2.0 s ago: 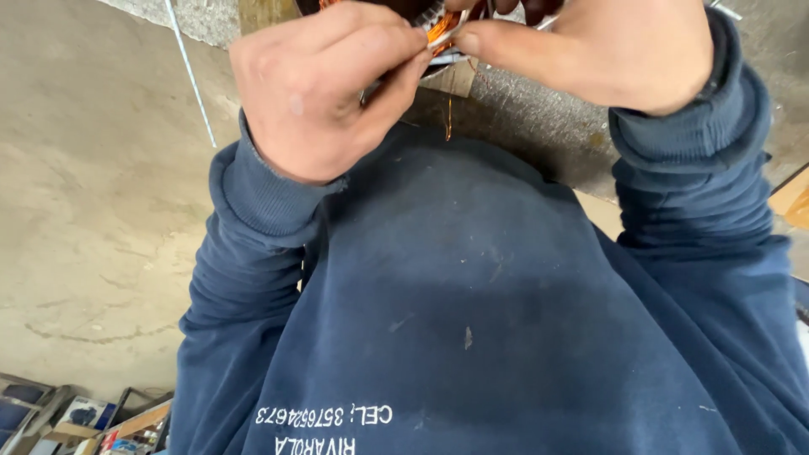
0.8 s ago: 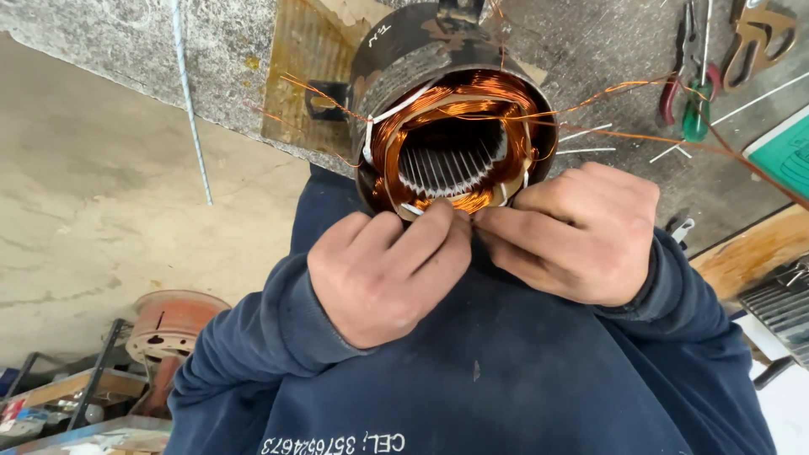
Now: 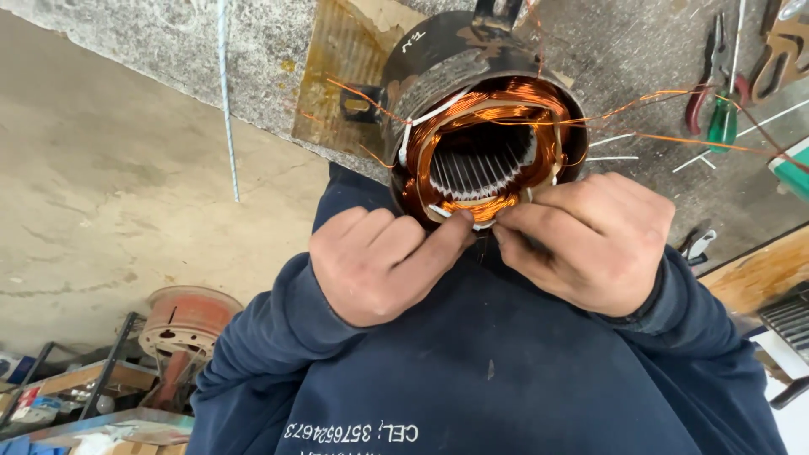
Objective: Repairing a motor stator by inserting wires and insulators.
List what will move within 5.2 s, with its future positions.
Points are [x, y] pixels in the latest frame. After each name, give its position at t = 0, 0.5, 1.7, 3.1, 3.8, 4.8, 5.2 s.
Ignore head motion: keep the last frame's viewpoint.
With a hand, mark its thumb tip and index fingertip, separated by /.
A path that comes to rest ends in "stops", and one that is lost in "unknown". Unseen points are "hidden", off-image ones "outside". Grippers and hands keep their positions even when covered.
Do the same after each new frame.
red and blue handled cutters: [698, 245] [698, 245] [698, 245] [698, 245] [698, 245] [642, 249] [621, 251]
short white insulating sleeve: [445, 215] [437, 215] [418, 219] hidden [420, 237] hidden hidden
left hand: [457, 237]/[464, 214] [456, 233]/[460, 211] [412, 218]/[418, 214] [413, 221]/[411, 198] [408, 231]/[427, 227] [363, 253]/[372, 232] [369, 373]/[374, 390]
right hand: [502, 225]/[511, 210] [496, 228]/[504, 213] [513, 206]/[528, 212] [473, 270]/[460, 278] [544, 260]/[554, 249] [641, 292]/[668, 281] [621, 289]/[668, 287]

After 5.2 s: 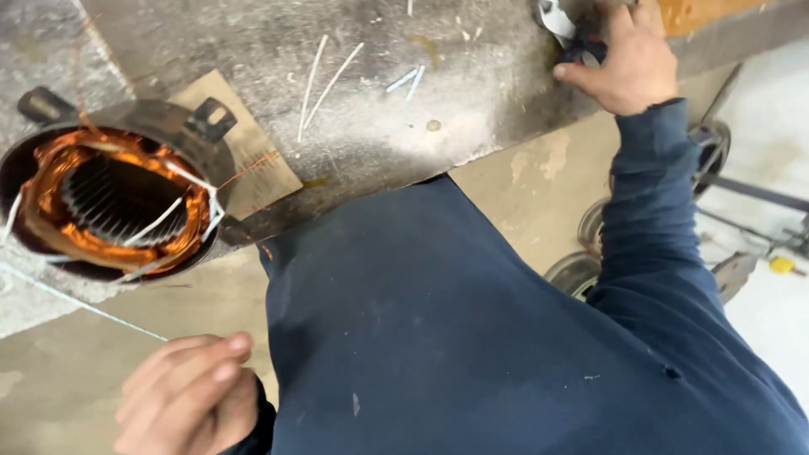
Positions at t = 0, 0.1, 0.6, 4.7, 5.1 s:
red and blue handled cutters: [575, 35] [573, 29] [524, 94] hidden outside
short white insulating sleeve: hidden hidden hidden [129, 268] [148, 261]
left hand: [235, 351]/[208, 358] [241, 349]/[224, 358] [199, 267]/[70, 257] [134, 268]/[108, 275] [145, 255]/[119, 262]
right hand: [569, 66]/[599, 9] [568, 63]/[597, 9] [506, 123]/[504, 100] unknown

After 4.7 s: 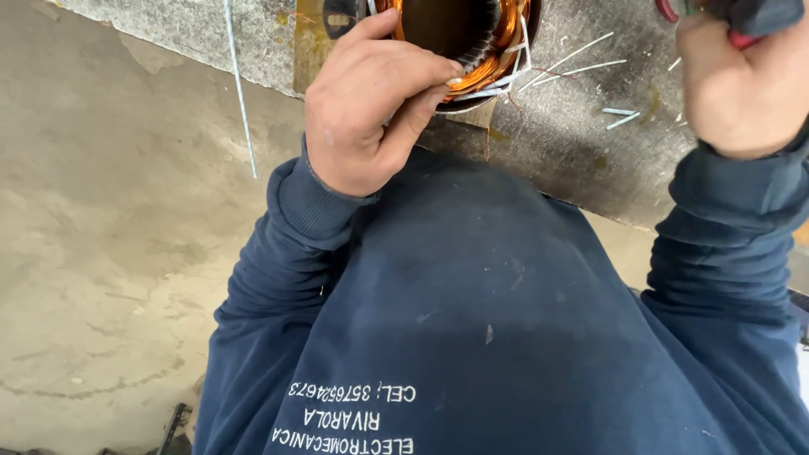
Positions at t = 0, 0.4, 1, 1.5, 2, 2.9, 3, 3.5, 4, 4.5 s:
red and blue handled cutters: hidden [704, 35] [702, 14] stops
short white insulating sleeve: [453, 81] [448, 88] [469, 83] [482, 83] [478, 76] [475, 74] [474, 76] [476, 79] [479, 71] [479, 71]
left hand: [438, 84]/[446, 72] [439, 81]/[444, 68] [457, 76]/[464, 54] [456, 64]/[474, 43] [476, 72]/[480, 45] [464, 84]/[473, 54] [461, 86]/[471, 53] [469, 86]/[472, 58] [461, 81]/[471, 48] [461, 78]/[472, 50]

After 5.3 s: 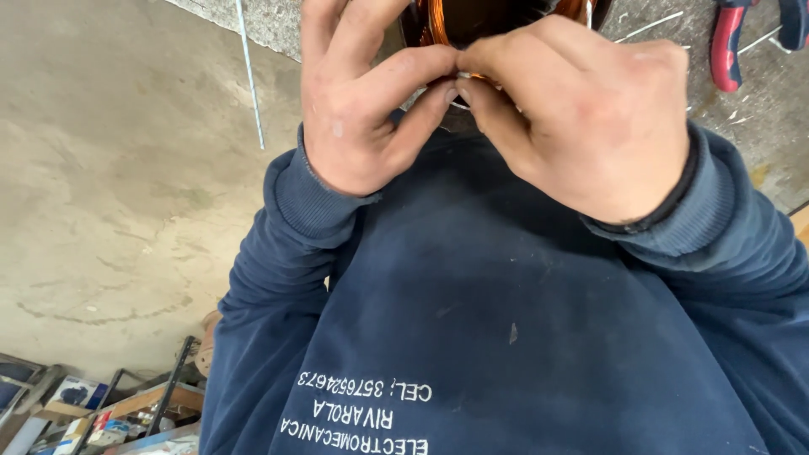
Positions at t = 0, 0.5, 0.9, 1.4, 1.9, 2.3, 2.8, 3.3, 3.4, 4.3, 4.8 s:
short white insulating sleeve: [460, 76] [454, 75] [452, 77] hidden hidden hidden hidden hidden hidden hidden [500, 72]
left hand: [435, 82]/[451, 51] [444, 88]/[450, 52] [450, 89]/[453, 63] [458, 73]/[474, 59] [464, 85]/[491, 46] [514, 78]/[514, 57] [436, 114]/[466, 69] [441, 87]/[468, 65] [441, 85]/[471, 63] [455, 84]/[466, 74] [478, 60]/[471, 60]
right hand: [475, 80]/[479, 68] [482, 80]/[483, 59] [565, 98]/[569, 69] [571, 71]/[573, 49] [597, 70]/[583, 49] [595, 77]/[585, 64] [568, 92]/[574, 58] [527, 77]/[526, 57] [522, 76]/[521, 58] [537, 96]/[523, 69] [514, 107]/[509, 91]

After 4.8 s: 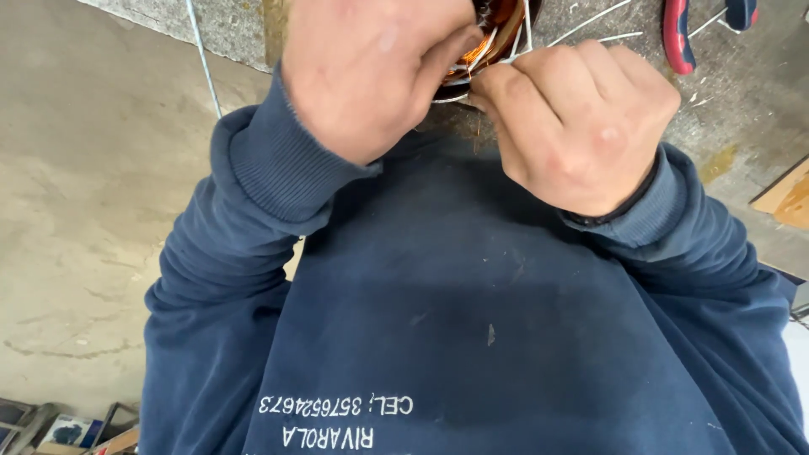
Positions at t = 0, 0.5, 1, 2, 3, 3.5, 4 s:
short white insulating sleeve: [480, 53] [475, 50] [469, 47] [472, 26] [480, 32] [478, 30] [489, 22]
left hand: [456, 40]/[450, 41] [482, 30]/[483, 16] [435, 66]/[452, 41] [445, 63]/[445, 47] [449, 70]/[459, 56] [449, 72]/[458, 56] [449, 70]/[457, 48]
right hand: [496, 90]/[490, 71] [507, 77]/[487, 59] [521, 52]/[485, 31] [483, 52]/[502, 57] [535, 75]/[517, 45] [506, 49]/[467, 45] [515, 68]/[515, 46]

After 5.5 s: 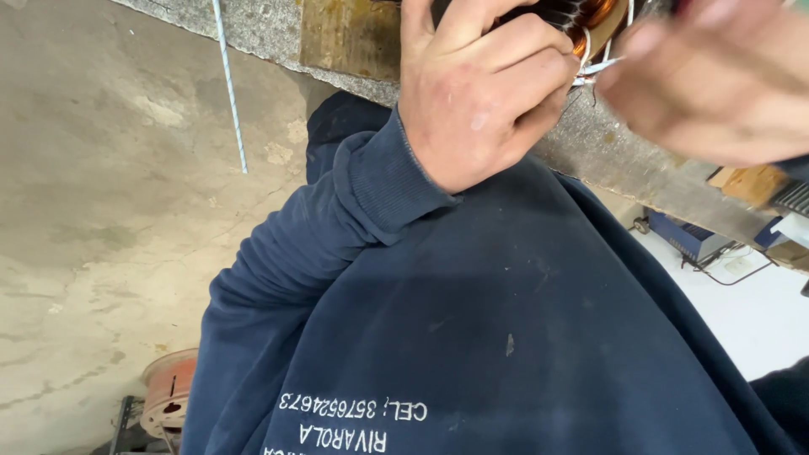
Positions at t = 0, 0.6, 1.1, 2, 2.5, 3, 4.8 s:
short white insulating sleeve: [587, 47] [584, 51] [585, 54] [589, 54] [585, 57] [581, 61] [570, 100]
left hand: [545, 83]/[560, 74] [538, 88]/[556, 73] [540, 90]/[556, 77] [539, 88]/[560, 74] [538, 90]/[557, 77] [540, 89]/[560, 80] [538, 111]/[564, 97]
right hand: [647, 76]/[625, 43] [620, 82]/[594, 71] [640, 97]/[611, 86] [630, 95]/[615, 75] [615, 95]/[602, 85] [628, 78]/[609, 77] [624, 105]/[610, 64]

